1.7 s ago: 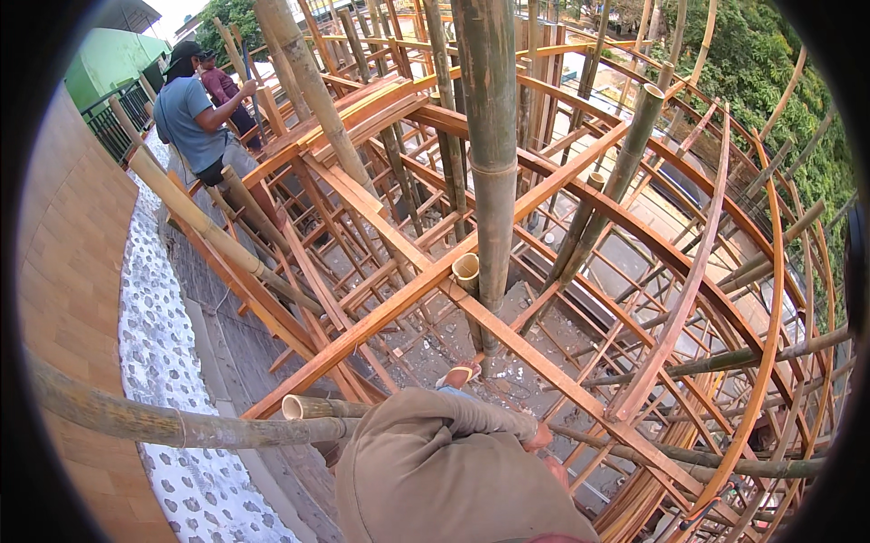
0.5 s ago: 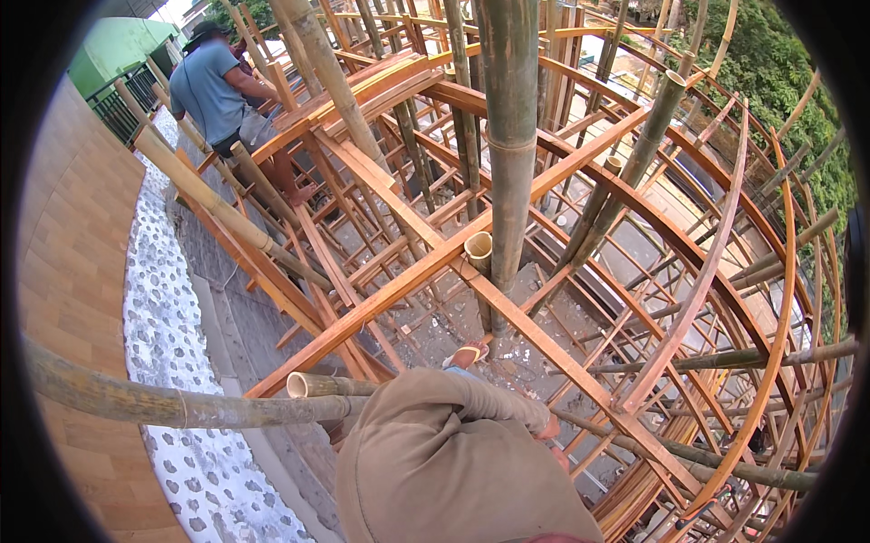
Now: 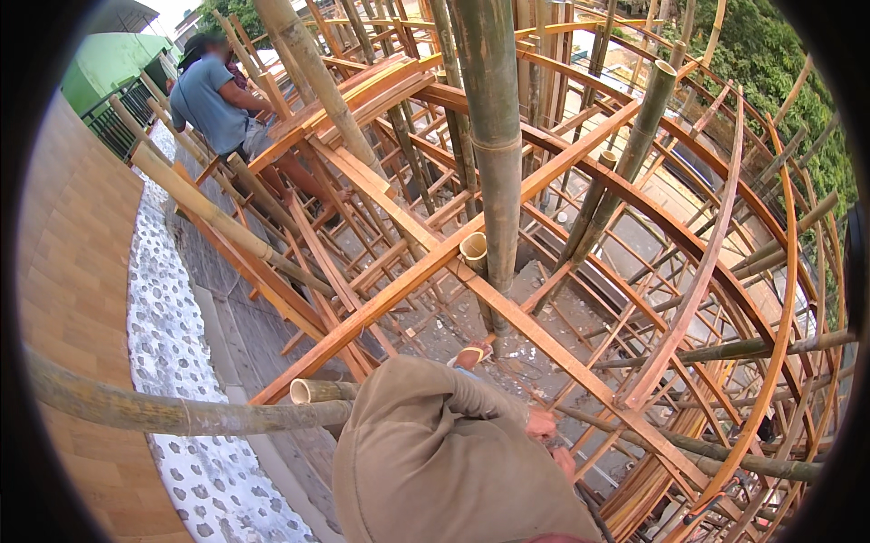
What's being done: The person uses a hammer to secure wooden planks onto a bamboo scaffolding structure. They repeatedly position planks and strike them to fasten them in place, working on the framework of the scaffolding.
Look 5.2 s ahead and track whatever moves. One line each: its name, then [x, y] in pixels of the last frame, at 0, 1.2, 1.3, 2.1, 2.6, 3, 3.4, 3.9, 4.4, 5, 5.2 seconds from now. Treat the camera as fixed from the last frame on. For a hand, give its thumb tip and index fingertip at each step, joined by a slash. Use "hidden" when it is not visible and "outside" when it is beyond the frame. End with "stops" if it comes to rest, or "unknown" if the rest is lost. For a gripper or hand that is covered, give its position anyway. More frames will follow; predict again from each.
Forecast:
left hand: [536, 442]/[538, 440] [539, 447]/[539, 445] [540, 445]/[540, 443] [542, 448]/[542, 448] [535, 444]/[534, 442] [546, 433]/[542, 427] [558, 428]/[556, 414] [564, 392]/[558, 388] [515, 410]/[507, 400] [448, 327]/[445, 317] [375, 292]/[366, 285]
right hand: [539, 461]/[546, 453] [539, 463]/[547, 457] [539, 461]/[548, 456] [536, 466]/[542, 463] [536, 455]/[542, 459] [551, 456]/[544, 456] [576, 464]/[564, 467] [579, 461]/[558, 465] [581, 467]/[568, 471] [587, 365]/[592, 367] [588, 352]/[595, 355]

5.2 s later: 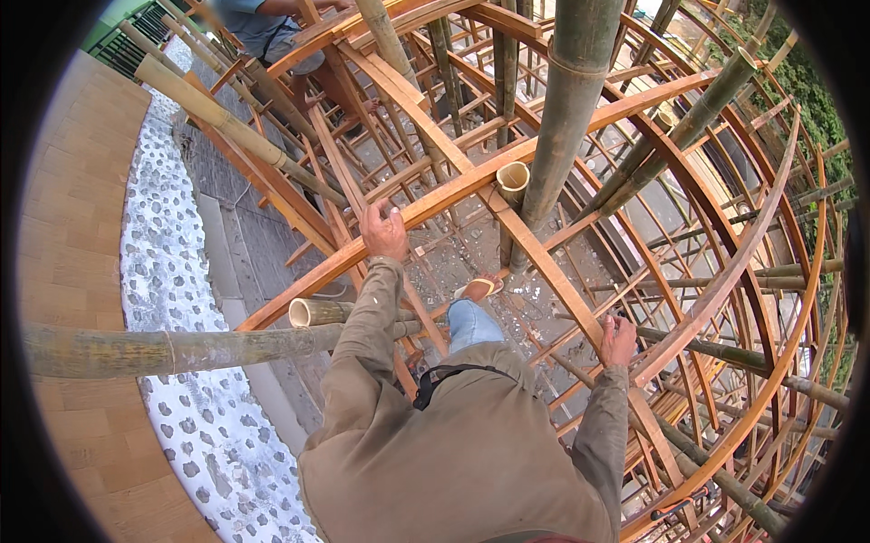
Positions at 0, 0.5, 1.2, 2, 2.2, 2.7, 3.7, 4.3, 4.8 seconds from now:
left hand: [394, 212]/[385, 203] [375, 217]/[361, 235] [378, 220]/[359, 239] [375, 216]/[364, 227] [377, 218]/[367, 229] [380, 220]/[370, 232] [389, 231]/[380, 244] stops

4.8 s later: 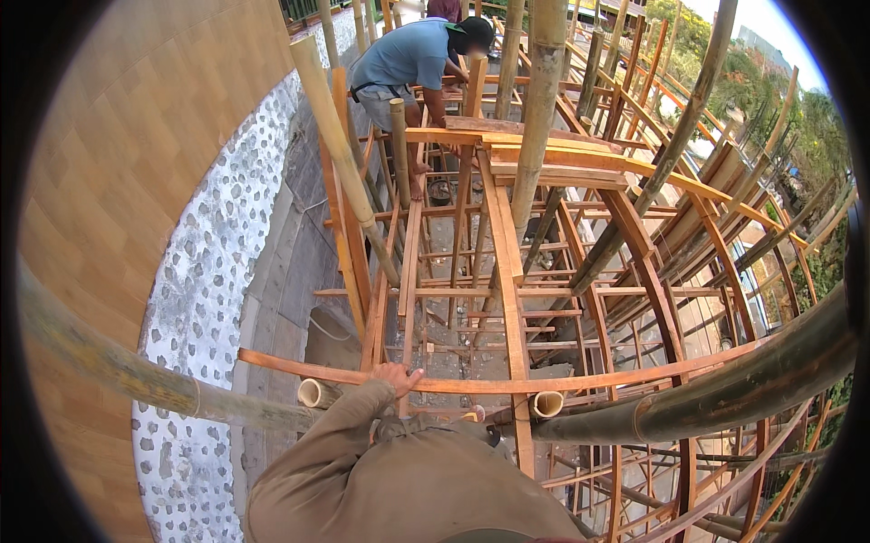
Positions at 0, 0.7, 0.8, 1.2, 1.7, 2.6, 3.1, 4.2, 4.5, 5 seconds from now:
right hand: [540, 513]/[538, 521] [548, 504]/[560, 505] [536, 488]/[555, 493] [516, 487]/[552, 487] stops

